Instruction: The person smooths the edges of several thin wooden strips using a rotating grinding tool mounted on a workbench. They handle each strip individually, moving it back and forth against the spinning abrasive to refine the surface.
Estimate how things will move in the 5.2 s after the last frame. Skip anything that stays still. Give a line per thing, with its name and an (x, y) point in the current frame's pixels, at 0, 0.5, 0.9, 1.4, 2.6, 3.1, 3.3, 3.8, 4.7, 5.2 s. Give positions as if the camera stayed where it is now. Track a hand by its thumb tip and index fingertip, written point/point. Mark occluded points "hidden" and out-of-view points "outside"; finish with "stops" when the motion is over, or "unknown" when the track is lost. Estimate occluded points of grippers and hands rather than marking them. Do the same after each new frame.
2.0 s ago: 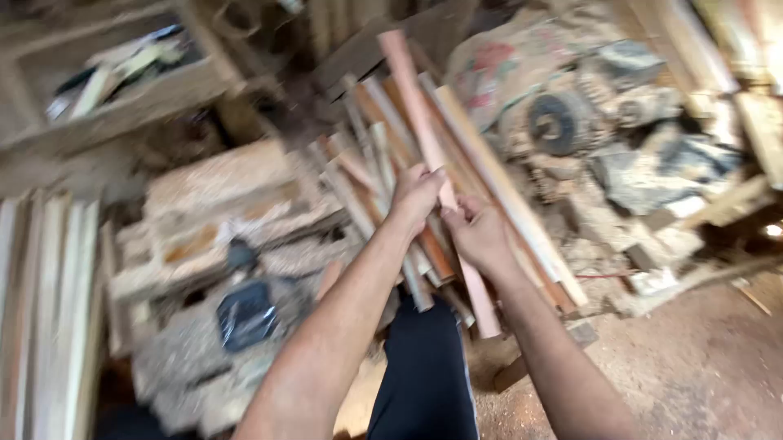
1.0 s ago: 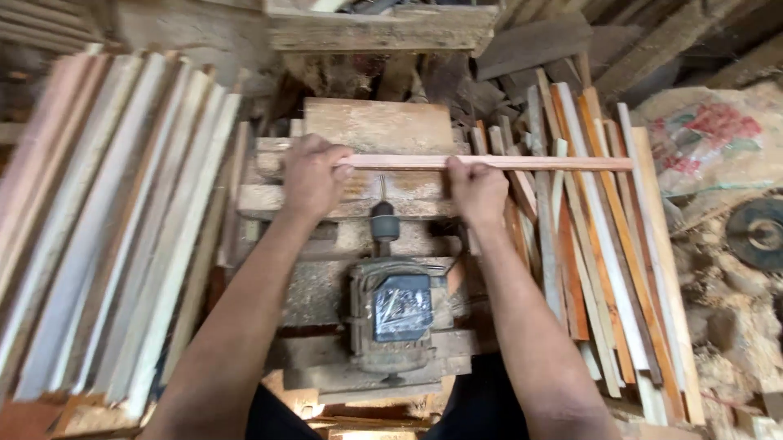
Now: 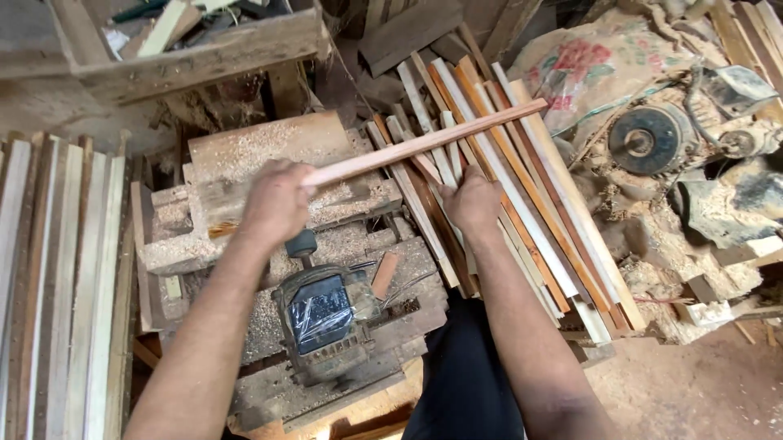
pink wooden strip: (410, 148) (442, 155) (443, 153) (425, 152) (456, 144) (475, 145) (467, 150) (473, 149) (431, 153) (395, 158)
pale cream wooden strip: hidden (432, 222) (416, 203) stops
red-orange wooden strip: hidden hidden hidden hidden (474, 221) (434, 205) (420, 208) stops
left hand: (306, 193)/(315, 181) (369, 194)/(364, 177) (363, 196)/(358, 184) (342, 198)/(340, 184) (384, 194)/(384, 185) (409, 198)/(406, 183) (402, 192)/(403, 183) (404, 192)/(405, 181) (365, 186)/(369, 169) (323, 188)/(330, 173)
right hand: (437, 193)/(459, 187) (413, 198)/(422, 186) (425, 199)/(430, 199) (450, 180)/(469, 174) (465, 180)/(495, 167) (440, 208)/(434, 192) (466, 193)/(486, 166) (501, 180)/(505, 185) (415, 186)/(415, 169) (429, 176)/(439, 159)

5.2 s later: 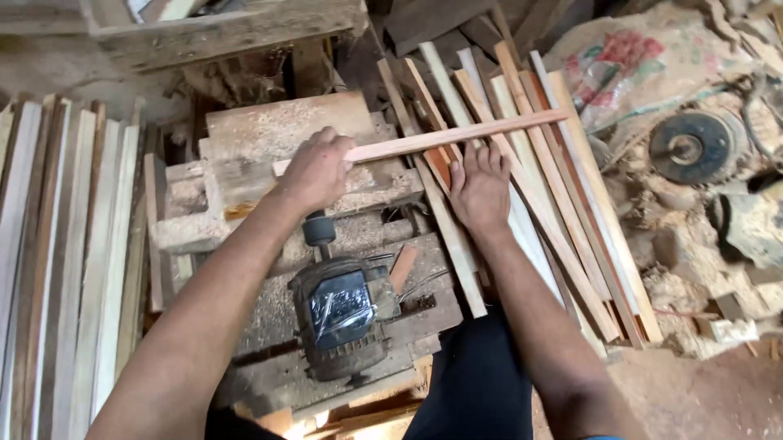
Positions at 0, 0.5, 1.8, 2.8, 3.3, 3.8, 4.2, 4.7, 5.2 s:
pink wooden strip: (422, 142) (423, 135) (376, 146) (499, 165) (209, 272) (50, 315) (47, 302) (78, 276) (78, 276)
light tan wooden strip: (536, 205) (536, 205) (536, 205) (536, 205) (536, 205) (536, 205) (536, 205) (536, 205) (556, 207)
red-orange wooden strip: (440, 171) (440, 171) (440, 171) (440, 171) (440, 171) (440, 171) (440, 171) (458, 201) (472, 225)
left hand: (344, 168)/(352, 153) (349, 160)/(356, 144) (261, 176)/(260, 163) (414, 188)/(414, 168) (198, 316)/(182, 313) (70, 346)/(45, 353) (77, 318)/(53, 315) (407, 214)/(404, 183) (540, 241)/(522, 228)
right hand: (457, 164)/(468, 146) (463, 162)/(465, 149) (359, 158)/(360, 142) (503, 166)/(492, 159) (262, 202)/(269, 204) (28, 277)/(74, 262) (39, 306)/(72, 296) (443, 179)/(443, 171) (560, 226)/(569, 229)

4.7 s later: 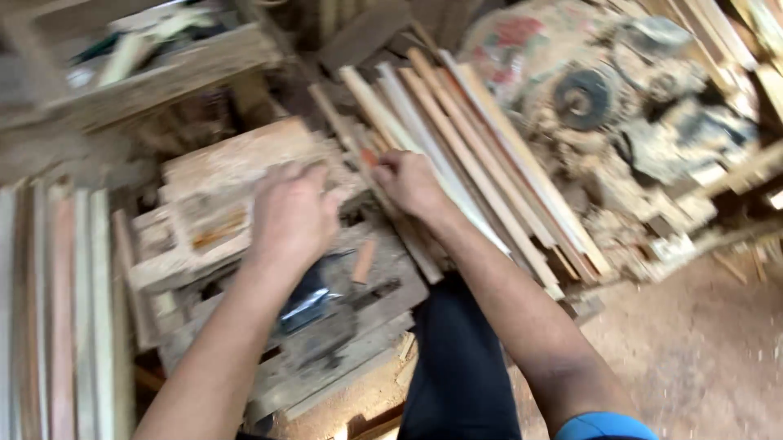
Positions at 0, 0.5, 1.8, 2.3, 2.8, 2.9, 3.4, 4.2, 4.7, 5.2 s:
light tan wooden strip: (480, 183) (487, 176) (318, 162) (339, 155) (349, 155) (348, 158) (357, 151) (362, 152) (367, 130) (352, 150)
pale cream wooden strip: (376, 186) (376, 186) (376, 186) (376, 186) (376, 186) (376, 186) (376, 186) (376, 186) (398, 206) hidden
red-orange wooden strip: (393, 218) (424, 205) hidden hidden (418, 212) (418, 212) (418, 212) (418, 212) (398, 234) hidden
long brown wooden strip: hidden hidden hidden hidden hidden hidden hidden (417, 186) (381, 208) (389, 205)
left hand: (338, 198)/(330, 174) (471, 203)/(458, 198) (205, 211)/(200, 199) (234, 200)/(233, 190) (313, 181)/(305, 157) (339, 183)/(331, 160) (336, 172)/(334, 154) (345, 181)/(340, 151) (338, 158)/(335, 140) (334, 176)/(333, 149)
right hand: (373, 168)/(373, 163) (488, 188)/(499, 189) (312, 173)/(302, 159) (303, 178)/(298, 158) (316, 173)/(314, 154) (347, 160)/(348, 153) (411, 180)/(433, 167) (404, 176)/(419, 168) (370, 177)/(379, 177) (363, 202)/(373, 166)

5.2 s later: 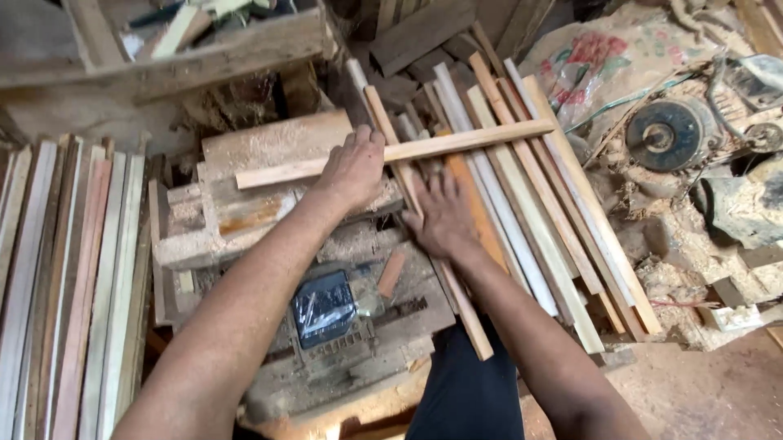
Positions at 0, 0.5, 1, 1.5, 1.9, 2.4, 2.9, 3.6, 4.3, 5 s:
light tan wooden strip: (395, 153) (402, 149) (384, 157) (405, 151) (408, 148) (412, 154) (418, 153) (383, 155) (370, 157) (376, 158)
long brown wooden strip: (426, 220) (414, 234) stops
grey-brown wooden strip: hidden hidden hidden (549, 210) (480, 255) (444, 249) (444, 249) (444, 249) (444, 249) hidden
left hand: (373, 181)/(376, 151) (384, 169)/(383, 148) (370, 182)/(363, 157) (386, 169)/(384, 153) (383, 163)/(382, 150) (386, 169)/(390, 153) (398, 175)/(391, 161) (361, 174)/(358, 156) (246, 189)/(252, 174) (263, 193)/(266, 177)
right hand: (399, 213)/(416, 174) (440, 181)/(442, 179) (457, 179)/(469, 164) (533, 174)/(552, 174) (464, 183)/(463, 192) (507, 184)/(513, 175) (467, 194)/(472, 202) (374, 178)/(381, 139) (383, 168)/(377, 148) (309, 182)/(307, 168)

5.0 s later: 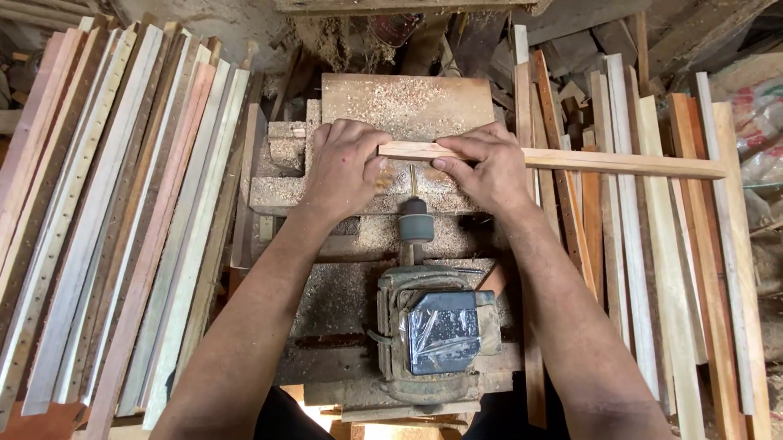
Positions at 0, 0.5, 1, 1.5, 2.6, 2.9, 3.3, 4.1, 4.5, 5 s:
light tan wooden strip: (532, 159) (525, 157) (548, 160) (553, 160) (556, 162) (542, 159) (541, 160) (535, 164) (527, 157) (525, 157)
left hand: (381, 159)/(390, 142) (380, 162)/(389, 150) (396, 165)/(402, 153) (400, 162)/(405, 151) (398, 167)/(404, 154) (391, 166)/(393, 145) (393, 164)/(391, 154) (390, 164)/(388, 153) stops
right hand: (435, 161)/(439, 144) (443, 166)/(449, 146) (449, 169)/(454, 146) (432, 165)/(439, 148) (434, 168)/(440, 149) (437, 166)/(446, 148) (431, 164)/(441, 149) (434, 165)/(444, 147) stops

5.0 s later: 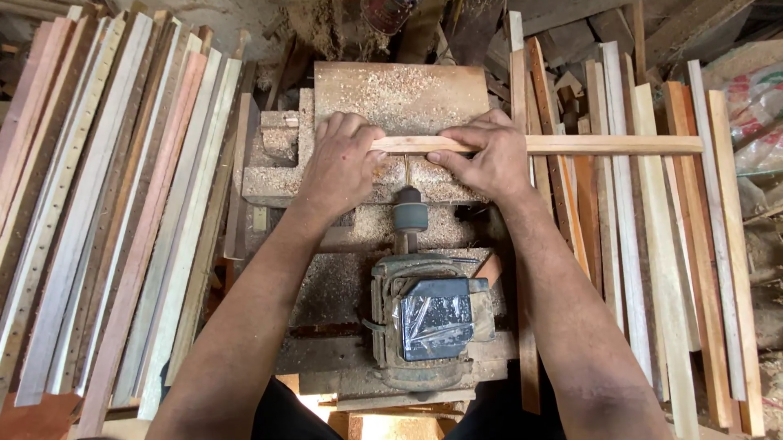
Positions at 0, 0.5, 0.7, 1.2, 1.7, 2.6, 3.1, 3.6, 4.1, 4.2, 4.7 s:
light tan wooden strip: (519, 144) (515, 146) (513, 145) (506, 144) (503, 148) (491, 145) (491, 147) (479, 141) (478, 143) stops

